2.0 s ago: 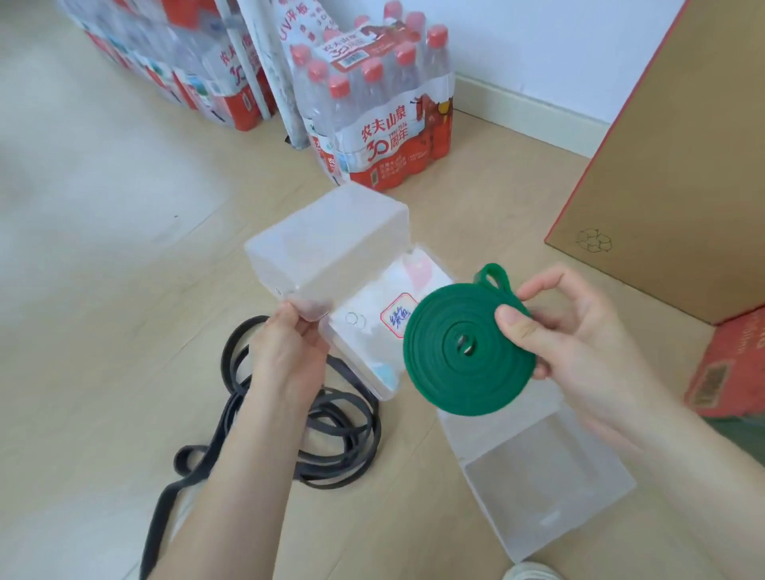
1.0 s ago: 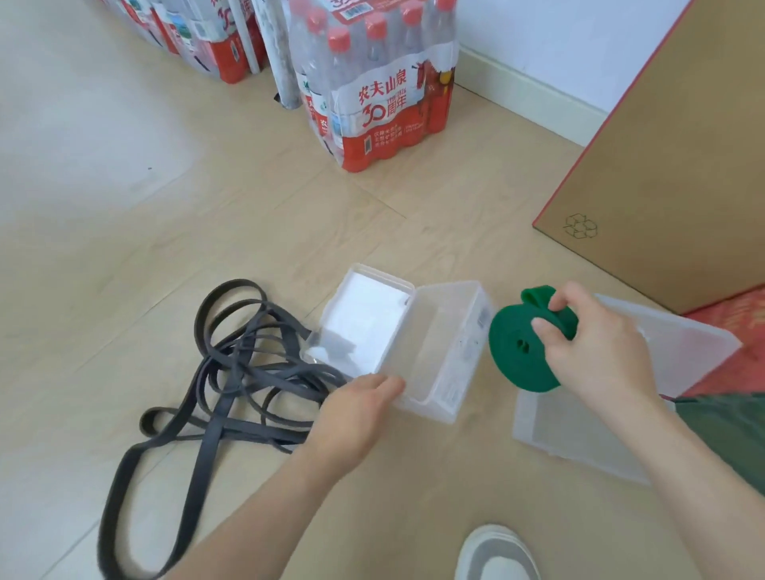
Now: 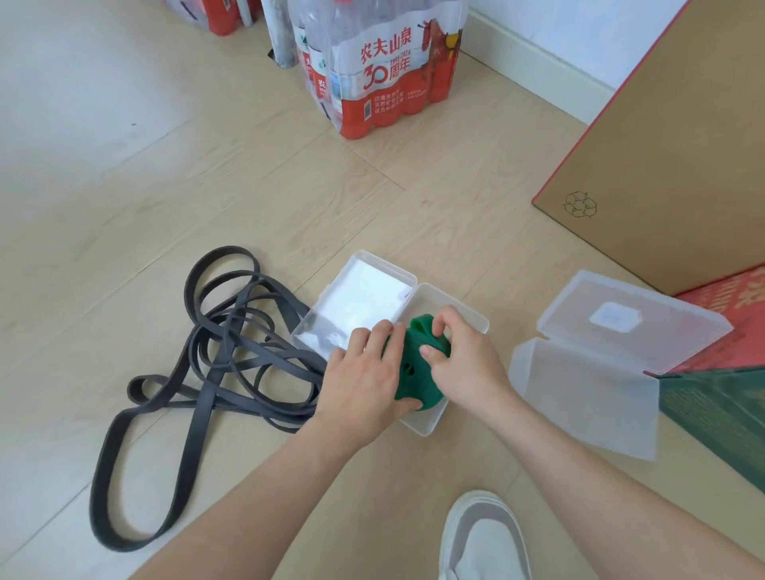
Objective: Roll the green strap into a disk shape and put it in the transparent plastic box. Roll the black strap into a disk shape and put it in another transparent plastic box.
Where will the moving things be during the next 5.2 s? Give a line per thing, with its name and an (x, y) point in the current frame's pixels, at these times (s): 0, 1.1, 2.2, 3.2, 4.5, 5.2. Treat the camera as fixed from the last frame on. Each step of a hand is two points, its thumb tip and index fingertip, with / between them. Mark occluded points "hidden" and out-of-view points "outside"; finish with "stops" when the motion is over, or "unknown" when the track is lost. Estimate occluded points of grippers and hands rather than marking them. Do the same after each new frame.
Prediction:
clear plastic box with white printed lid label: (388, 317) (388, 317) (435, 346) (432, 307) (446, 228) (443, 219)
plain clear plastic box with small sticker: (610, 362) (610, 362) (610, 362) (610, 362) (552, 325) (543, 301)
left hand: (422, 403)/(397, 323) (329, 328)/(320, 296) (424, 403)/(413, 351) (389, 361)/(422, 307) (415, 263)/(453, 221) (489, 335)/(510, 296)
right hand: (424, 343)/(437, 337) (432, 333)/(444, 309) (459, 319)/(471, 273) (465, 360)/(469, 308) (559, 274)/(543, 262) (532, 223)/(539, 227)

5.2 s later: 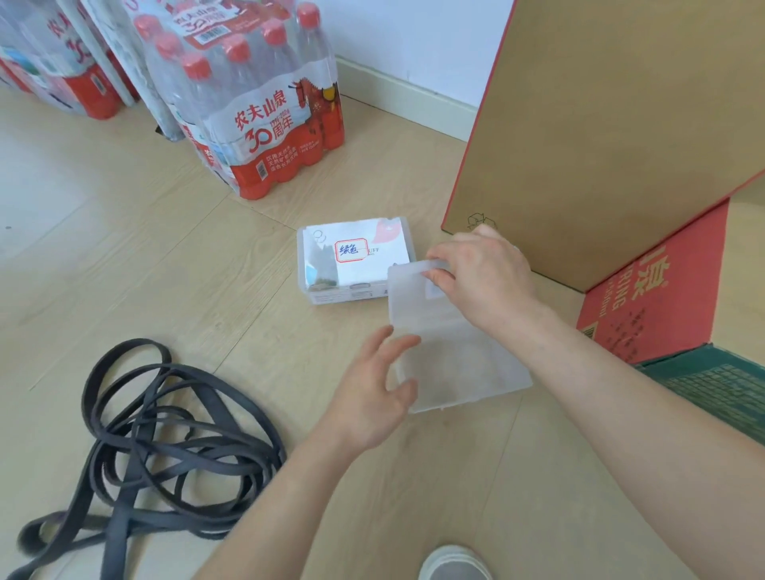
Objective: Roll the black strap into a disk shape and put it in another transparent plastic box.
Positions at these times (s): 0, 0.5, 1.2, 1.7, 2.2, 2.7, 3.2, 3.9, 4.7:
long black strap: (155, 454) (156, 481) outside hidden hidden hidden hidden hidden hidden
left hand: (412, 380)/(424, 335) (224, 545)/(228, 494) unknown
right hand: (426, 260)/(437, 260) (322, 398)/(290, 355) unknown

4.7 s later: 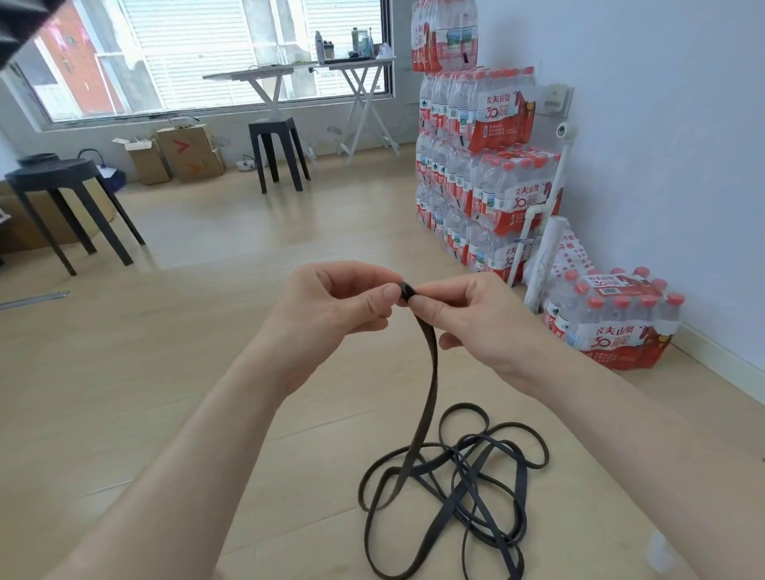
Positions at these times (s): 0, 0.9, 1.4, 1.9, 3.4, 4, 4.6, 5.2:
left hand: (397, 293)/(402, 288) (410, 315)/(410, 300) (409, 345)/(418, 325) (401, 327)/(411, 320) (417, 318)/(422, 298) (392, 319)/(407, 311) (415, 323)/(416, 305) (393, 327)/(406, 312)
right hand: (404, 300)/(391, 301) (409, 308)/(398, 300) (405, 333)/(392, 305) (390, 320)/(395, 337) (415, 317)/(399, 322) (402, 303)/(396, 343) (411, 315)/(387, 327) (396, 306)/(402, 342)

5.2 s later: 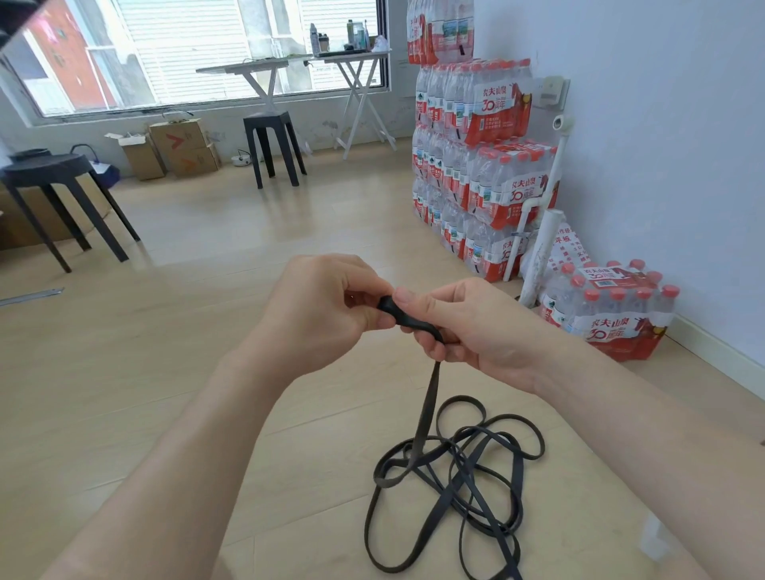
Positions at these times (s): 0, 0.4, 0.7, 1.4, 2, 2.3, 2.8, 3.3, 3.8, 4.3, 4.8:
left hand: (389, 318)/(401, 302) (419, 304)/(418, 289) (399, 302)/(400, 286) (406, 298)/(420, 285) (398, 311)/(417, 303) (411, 321)/(419, 305) (409, 321)/(419, 308) (411, 324)/(413, 311) (407, 303)/(408, 294) (404, 316)/(415, 304) (399, 291)/(396, 280)
right hand: (391, 296)/(397, 332) (415, 283)/(394, 301) (411, 279)/(390, 324) (418, 280)/(397, 301) (402, 283)/(406, 334) (403, 301)/(402, 330) (414, 276)/(403, 346) (410, 304)/(410, 344) (424, 272)/(405, 336) (406, 296)/(408, 341) (428, 270)/(417, 340)

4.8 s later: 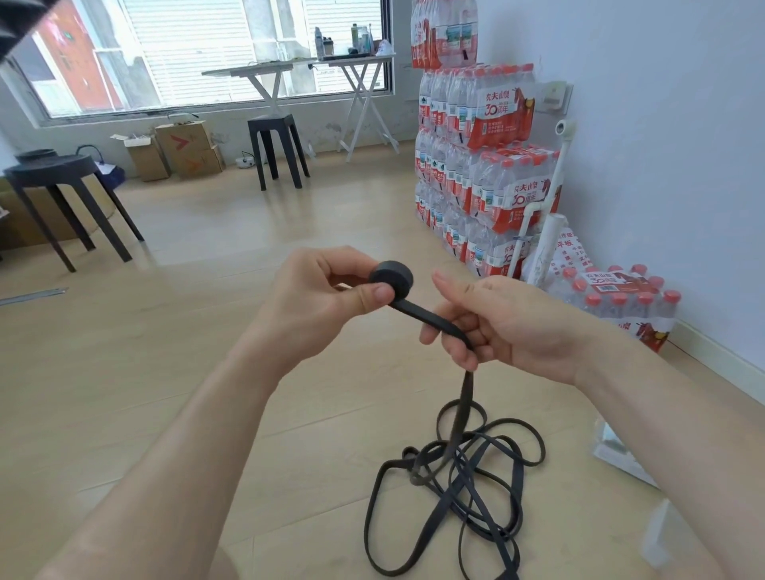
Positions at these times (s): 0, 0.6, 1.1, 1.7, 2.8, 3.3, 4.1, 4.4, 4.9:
left hand: (401, 295)/(397, 284) (400, 318)/(404, 312) (420, 302)/(426, 286) (401, 328)/(409, 318) (401, 318)/(415, 313) (427, 301)/(427, 298) (412, 307)/(418, 294) (423, 285)/(432, 285) (397, 289)/(398, 288)
right hand: (429, 274)/(418, 344) (395, 306)/(407, 348) (425, 285)/(392, 300) (409, 296)/(408, 352) (414, 303)/(412, 348) (433, 283)/(407, 321) (424, 284)/(407, 325) (448, 265)/(408, 291) (437, 279)/(414, 328)

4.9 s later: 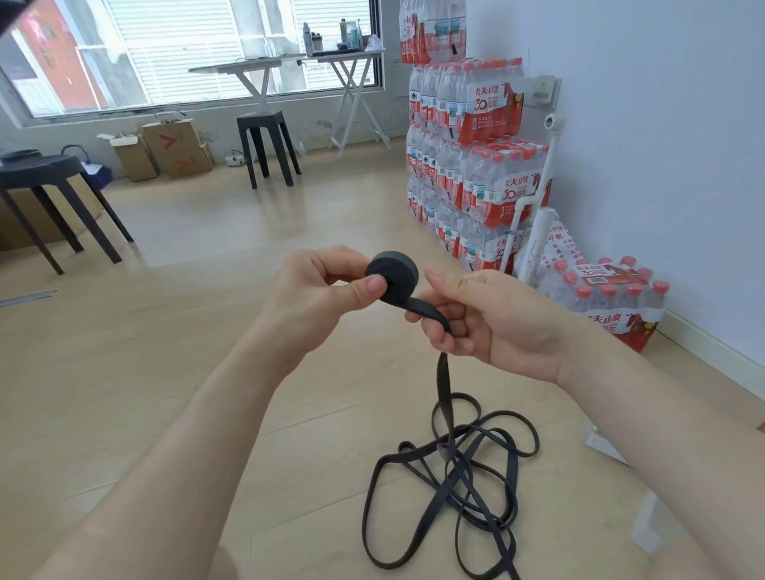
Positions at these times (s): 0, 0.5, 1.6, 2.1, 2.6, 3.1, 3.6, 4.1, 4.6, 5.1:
long black strap: (447, 445) (436, 446) (440, 443) (431, 444) (454, 444) (451, 440) (465, 444) (456, 443) (466, 443) (456, 438)
left hand: (386, 283)/(387, 283) (388, 306)/(404, 294) (390, 320)/(408, 304) (417, 288)/(419, 291) (389, 318)/(399, 308) (415, 305)/(416, 290) (375, 306)/(380, 292) (379, 314)/(393, 301) (388, 316)/(413, 306) (410, 292)/(412, 280)
right hand: (425, 272)/(404, 321) (403, 283)/(400, 331) (404, 284)/(399, 343) (421, 271)/(391, 301) (407, 281)/(404, 349) (421, 271)/(394, 306) (424, 275)/(413, 335) (409, 285)/(408, 337) (413, 284)/(411, 344) (429, 266)/(391, 289)

